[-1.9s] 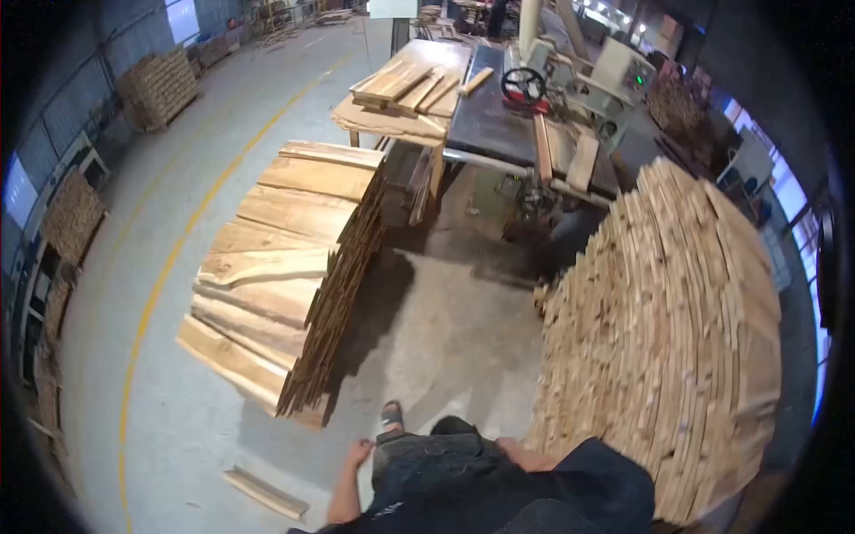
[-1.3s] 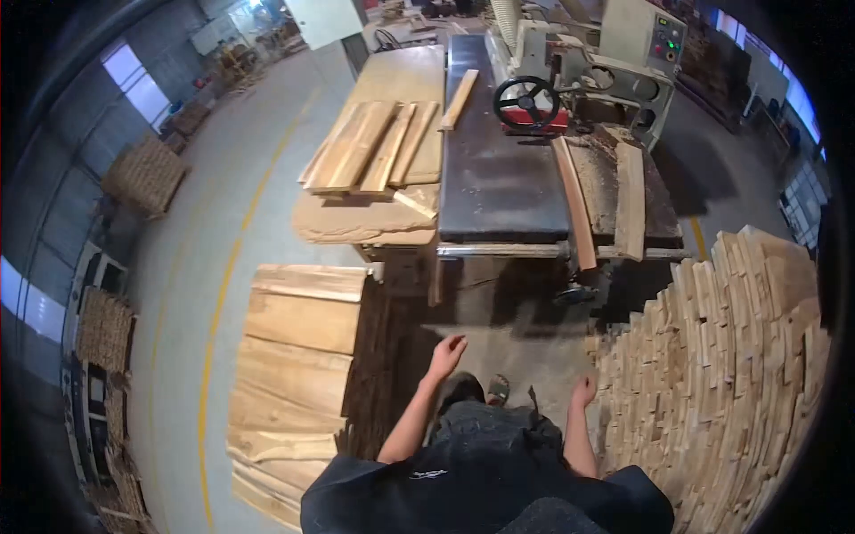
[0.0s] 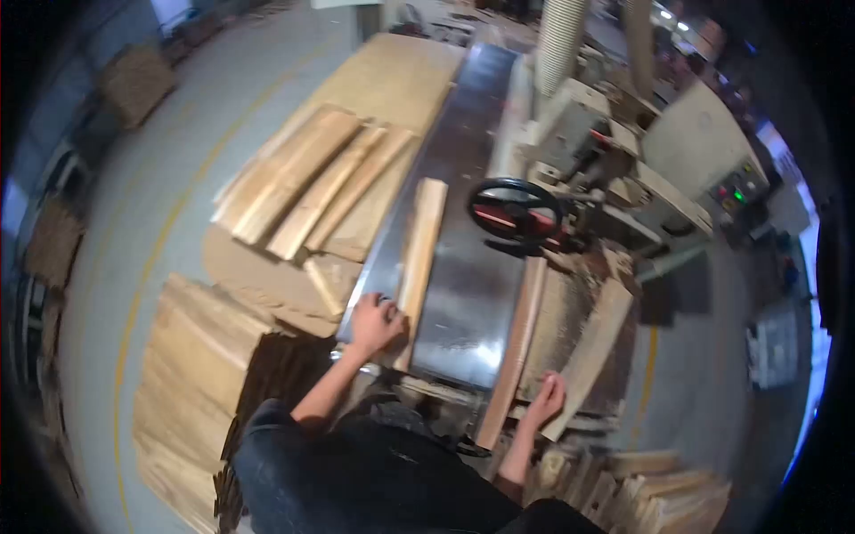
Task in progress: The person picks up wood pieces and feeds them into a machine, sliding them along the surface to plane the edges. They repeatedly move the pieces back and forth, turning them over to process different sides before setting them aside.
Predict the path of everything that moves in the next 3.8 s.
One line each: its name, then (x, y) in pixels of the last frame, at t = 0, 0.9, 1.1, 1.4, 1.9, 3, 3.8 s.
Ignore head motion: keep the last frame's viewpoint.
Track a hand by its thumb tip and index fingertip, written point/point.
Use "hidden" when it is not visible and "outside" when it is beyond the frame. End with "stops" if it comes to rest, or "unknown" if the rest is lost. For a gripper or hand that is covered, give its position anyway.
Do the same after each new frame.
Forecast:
bark-edged wood plank: (419, 267) (376, 249) (377, 250) (382, 266) (381, 270) (392, 272) (387, 276)
narrow reddish wood strip: (517, 350) (520, 319) (519, 332) (513, 333) (516, 341) hidden (514, 344)
left hand: (404, 319)/(395, 308) (420, 298)/(407, 274) stops
right hand: (551, 380)/(547, 375) (501, 343)/(533, 334) (500, 342)/(531, 339) (496, 344)/(514, 329) (504, 339)/(531, 335) unknown

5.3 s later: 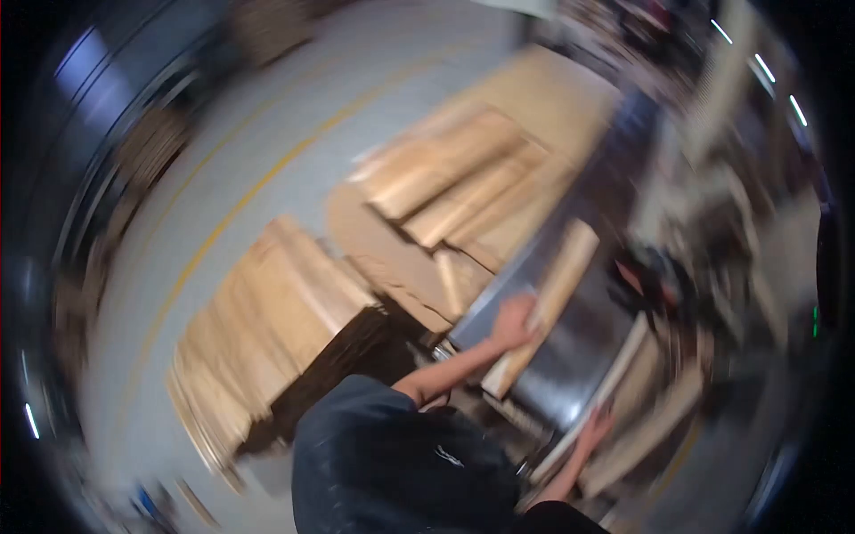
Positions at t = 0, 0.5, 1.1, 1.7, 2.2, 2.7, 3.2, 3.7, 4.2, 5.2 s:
wide pale wood board: (652, 430) (652, 430) (652, 430) (663, 420) (638, 437) (638, 433) (634, 420) (635, 409) (667, 456) (649, 500)
right hand: (595, 404)/(610, 406) (565, 500)/(565, 501) (569, 443)/(587, 442) (607, 454)/(622, 471) (586, 475)/(587, 475) (599, 465)/(599, 463) (597, 461)/(598, 459) (593, 447)/(607, 452) (630, 472)/(629, 482) (626, 493)/(615, 504)

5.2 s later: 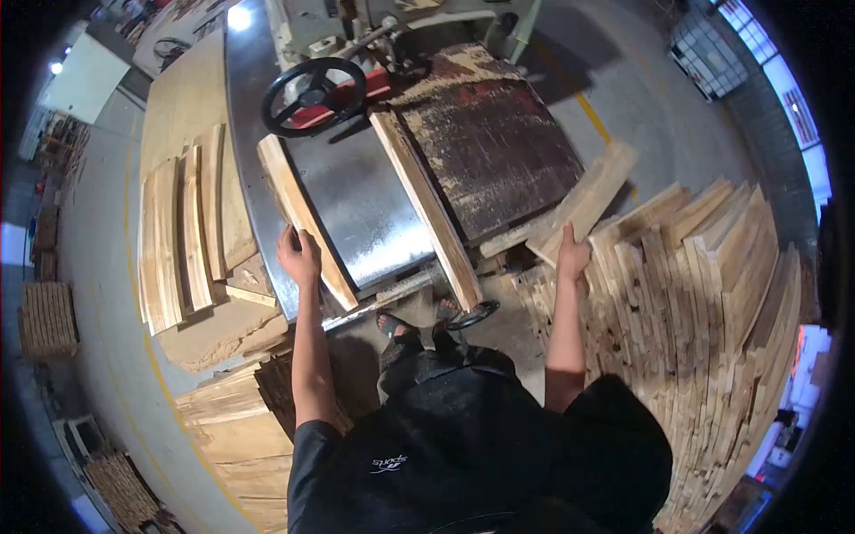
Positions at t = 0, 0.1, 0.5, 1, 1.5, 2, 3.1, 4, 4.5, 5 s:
bark-edged wood plank: (303, 220) (302, 221) (310, 240) (292, 232) (292, 232) (292, 232) (283, 233) (287, 225) (286, 230) (282, 235)
narrow reddish wood strip: (427, 207) (427, 207) (427, 207) (393, 206) (352, 211) (279, 274) (279, 274) (305, 234) (273, 273) (266, 285)
wide pale wood board: (585, 203) (572, 206) (482, 187) (453, 175) stops
left hand: (303, 231)/(293, 225) (302, 232)/(293, 224) (302, 231)/(292, 225) (384, 357)/(386, 334) (379, 375)/(386, 361) (299, 336)/(293, 330) (361, 304)/(315, 275) stops
right hand: (565, 221)/(575, 236) (556, 230)/(565, 239) (511, 222)/(520, 211) (428, 256)/(443, 224) (433, 255)/(446, 224) (391, 246)/(390, 219) (415, 243)/(439, 215) (430, 250)/(447, 229) (420, 259)/(424, 235) (436, 241)/(450, 234)

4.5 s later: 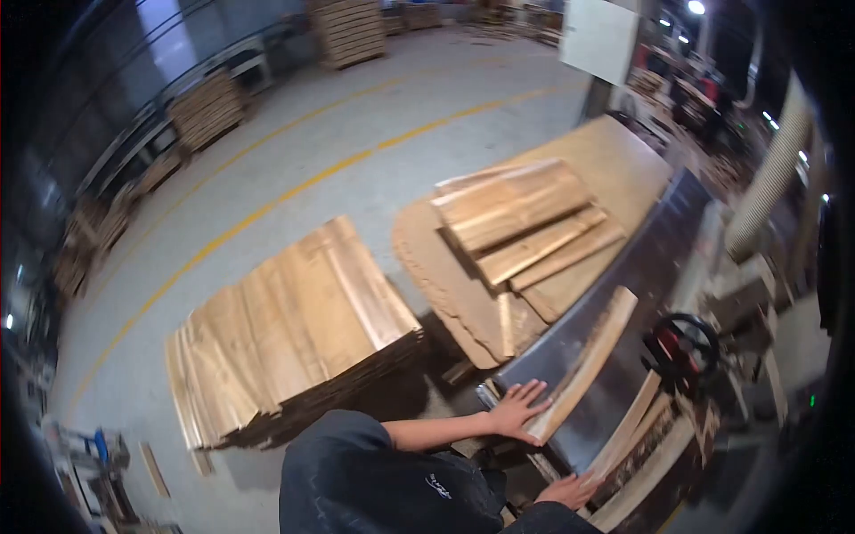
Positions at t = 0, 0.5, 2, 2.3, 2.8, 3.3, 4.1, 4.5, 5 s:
narrow reddish wood strip: (625, 427) (613, 421) (659, 440) (661, 439) (659, 443) (660, 442) (633, 447) (646, 440) (669, 443)
right hand: (576, 475)/(597, 473) (594, 483)/(602, 491) (582, 486)/(588, 503) (584, 485)/(591, 502) (585, 485)/(593, 501) (586, 485)/(595, 501) (587, 479)/(601, 491) (585, 484)/(593, 501) (585, 486)/(593, 501)

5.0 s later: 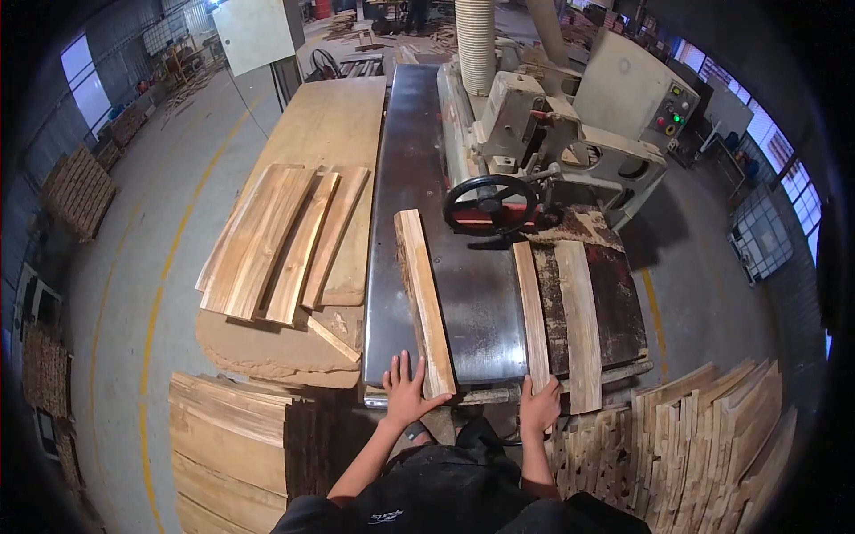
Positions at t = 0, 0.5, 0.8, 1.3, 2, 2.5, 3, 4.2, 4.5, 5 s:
bark-edged wood plank: (423, 302) (424, 304) (452, 321) (512, 333) (505, 334) (506, 330) (501, 336) (404, 345) (416, 341) (468, 342)
left hand: (450, 398)/(420, 358) (451, 402)/(425, 362) (472, 422)/(454, 379) (507, 388)/(502, 370) (498, 402)/(501, 343) (496, 401)/(497, 343) (489, 403)/(507, 389) (423, 321)/(410, 304) (422, 325)/(409, 307) (477, 353)/(458, 329)

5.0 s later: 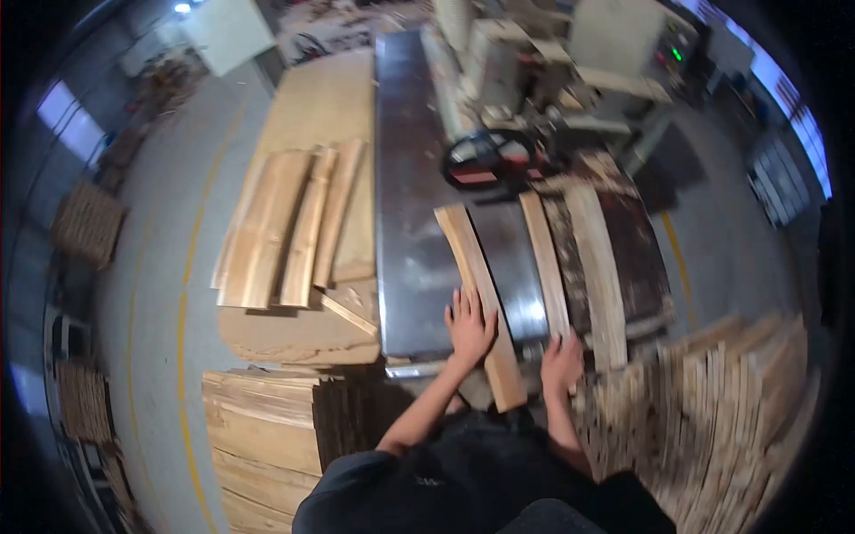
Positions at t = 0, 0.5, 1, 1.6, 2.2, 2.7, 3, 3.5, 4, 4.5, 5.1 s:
bark-edged wood plank: (481, 302) (522, 291) stops
left hand: (492, 312)/(471, 289) (507, 299)/(500, 273) (476, 313)/(470, 293) stops

